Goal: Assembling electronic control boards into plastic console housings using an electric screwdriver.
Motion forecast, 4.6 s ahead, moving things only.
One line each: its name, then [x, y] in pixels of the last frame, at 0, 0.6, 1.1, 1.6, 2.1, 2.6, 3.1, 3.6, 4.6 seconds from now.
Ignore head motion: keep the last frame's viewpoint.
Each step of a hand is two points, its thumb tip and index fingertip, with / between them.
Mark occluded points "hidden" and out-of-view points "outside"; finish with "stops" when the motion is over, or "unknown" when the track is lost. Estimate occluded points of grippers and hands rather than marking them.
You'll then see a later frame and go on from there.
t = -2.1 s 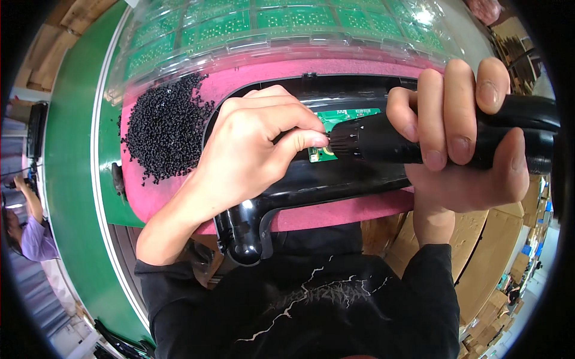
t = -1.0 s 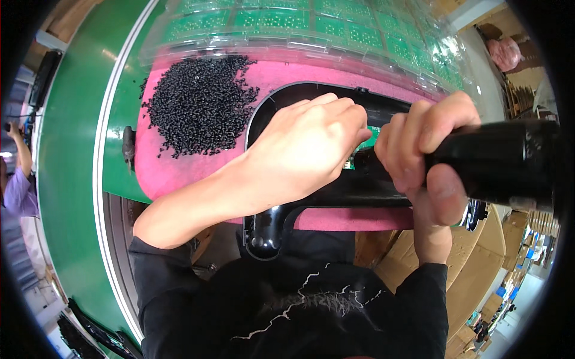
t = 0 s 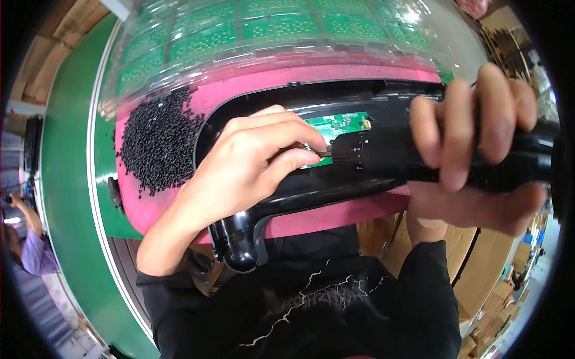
black electric screwdriver: [440, 151] [473, 120] [468, 94] [417, 40] [359, 14] stops
black console housing with green circuit board: [332, 175] [338, 163] [340, 159] [336, 148] [332, 142] [114, 186] [63, 189] [83, 225] [83, 225]
black plastic console housing: hidden hidden hidden hidden hidden [446, 233] [459, 228] [488, 183] [286, 130]
left hand: [311, 163]/[314, 141] [296, 149]/[297, 133] [293, 144]/[295, 131] [257, 107]/[251, 87] [212, 127]/[212, 119] [54, 227]/[52, 219] [57, 208]/[60, 199] [142, 115]/[149, 100] [234, 109]/[233, 98]
right hand: [531, 225]/[526, 118] [536, 145]/[490, 74] [523, 170]/[458, 77] [466, 42]/[455, 44] unknown

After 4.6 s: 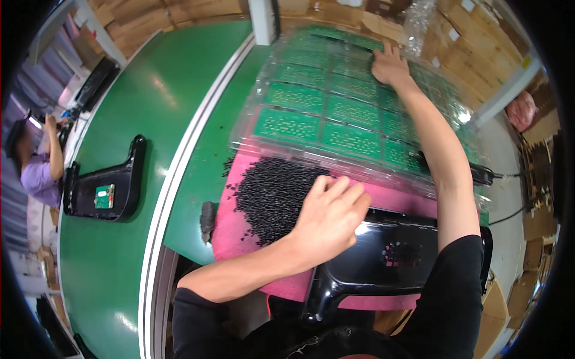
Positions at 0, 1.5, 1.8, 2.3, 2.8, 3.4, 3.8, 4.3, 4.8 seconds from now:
black plastic console housing: [395, 253] [361, 242] stops
green circuit board: [382, 56] [416, 260] [383, 281] [355, 283] [345, 280] [343, 278] [355, 269] [372, 245] [373, 249]
left hand: [355, 212]/[360, 205] [374, 258]/[406, 214] [341, 285]/[365, 254] [308, 290]/[330, 254] [302, 286]/[323, 253] [300, 282]/[321, 251] [313, 271]/[337, 238] [325, 241]/[350, 213] [327, 245]/[353, 217]
right hand: [379, 64]/[375, 49] [440, 250]/[439, 237] [393, 300]/[409, 268] [367, 306]/[384, 277] [358, 301]/[373, 275] [356, 298]/[372, 272] [368, 289]/[386, 266] [384, 257]/[400, 237] [385, 259]/[402, 240]

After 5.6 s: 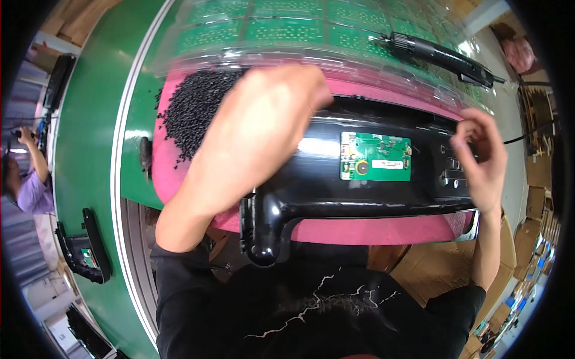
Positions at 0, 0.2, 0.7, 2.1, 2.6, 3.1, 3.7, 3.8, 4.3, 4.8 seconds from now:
black electric screwdriver: [440, 57] [434, 57] [479, 43] [479, 201] [510, 164] [501, 161] [516, 150] [525, 173] [500, 205] [509, 197]
green circuit board: [376, 157] [376, 157] [376, 157] [376, 157] [365, 167] [359, 173] [364, 180] [363, 181] [356, 174] [356, 174]
left hand: [314, 102]/[313, 86] [262, 88]/[263, 73] [253, 96]/[259, 85] [345, 172]/[349, 161] [321, 153]/[339, 141] [295, 158]/[330, 153] [298, 162]/[333, 161] [311, 162]/[335, 157] [346, 191]/[348, 148] [343, 190]/[362, 161]
right hand: [456, 141]/[460, 110] [452, 75]/[451, 61] unknown

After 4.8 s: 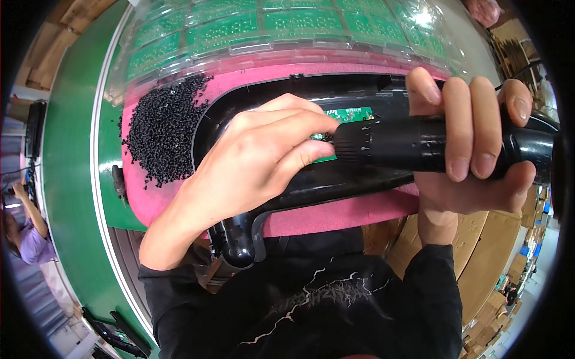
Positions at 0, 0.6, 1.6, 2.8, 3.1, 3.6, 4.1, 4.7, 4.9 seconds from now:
black electric screwdriver: [440, 145] [426, 119] [430, 102] [424, 125] [403, 109] [408, 125] [435, 139] [423, 141] [418, 134]
left hand: [322, 151]/[329, 122] [294, 92]/[284, 97] [307, 124]/[300, 116] [301, 131]/[291, 122] [296, 106]/[274, 118] [304, 136]/[300, 121] [315, 152]/[311, 140] [310, 155]/[308, 139] [300, 147]/[293, 134]
right hand: [527, 199]/[520, 117] [455, 134]/[439, 67] [520, 96]/[480, 47] [530, 182]/[501, 86] [461, 128]/[404, 60] [513, 151]/[474, 73] [547, 196]/[529, 109] [526, 218]/[512, 106] [530, 185]/[490, 79]

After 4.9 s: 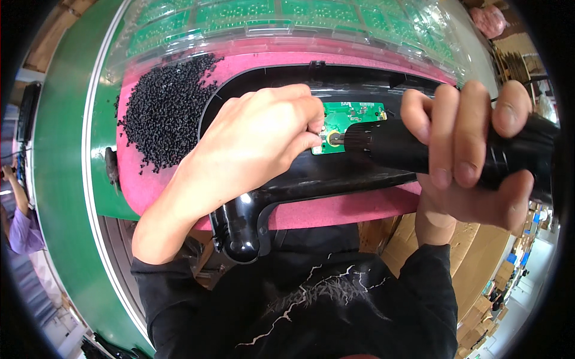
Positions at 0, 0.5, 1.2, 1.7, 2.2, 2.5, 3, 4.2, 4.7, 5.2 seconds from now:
black electric screwdriver: [449, 151] [446, 137] [444, 122] [454, 138] [475, 118] [474, 114] [442, 41] outside stops
black plastic console housing: [341, 163] [341, 163] [341, 163] [341, 163] [341, 163] [341, 163] [346, 143] [9, 190] [41, 172] [47, 196]
black plastic console housing: hidden hidden hidden hidden hidden hidden hidden outside [420, 237] [459, 237]
green circuit board: [347, 125] [347, 125] [347, 125] [347, 125] [342, 130] [344, 129] [346, 134] [39, 176] hidden hidden
left hand: [311, 137]/[305, 123] [310, 119]/[301, 112] [309, 131]/[305, 116] [328, 143]/[324, 131] [300, 162]/[325, 104] [304, 162]/[326, 105] [281, 90]/[281, 60] [75, 241]/[65, 224] [35, 205]/[38, 189] [30, 160]/[25, 143]
right hand: [534, 216]/[522, 121] [489, 171]/[448, 80] [430, 184]/[397, 81] [546, 166]/[530, 110] [500, 125]/[473, 83] [483, 131]/[461, 90] [490, 40]/[472, 34] unknown

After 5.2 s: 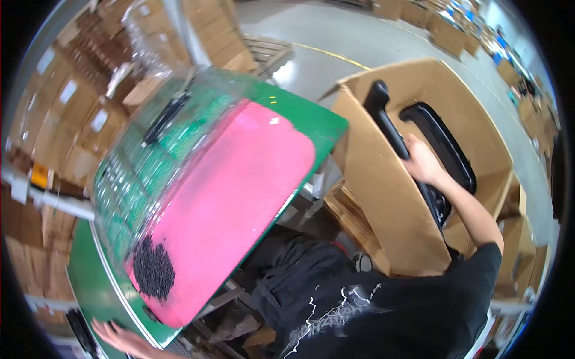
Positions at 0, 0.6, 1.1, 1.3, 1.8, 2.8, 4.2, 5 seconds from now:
black plastic console housing: [121, 348] outside stops
black plastic console housing: [404, 153] [455, 121] [285, 181] [237, 215] [238, 212] [230, 225] stops
green circuit board: hidden [101, 177] [101, 177] [101, 177] [109, 169] [151, 230] [181, 228] [175, 232]
left hand: [99, 325]/[90, 321] [116, 244]/[114, 231] [176, 219]/[168, 205] [198, 225]/[189, 217] [195, 225]/[182, 227] [176, 242]/[177, 221] [195, 256]/[180, 232] [195, 252]/[178, 231]
right hand: [394, 162]/[404, 152] [452, 91]/[450, 90] [294, 201]/[292, 194] [220, 236]/[217, 215] [120, 170]/[115, 160] [180, 212]/[151, 181] [220, 217]/[199, 200] [224, 215]/[200, 197]

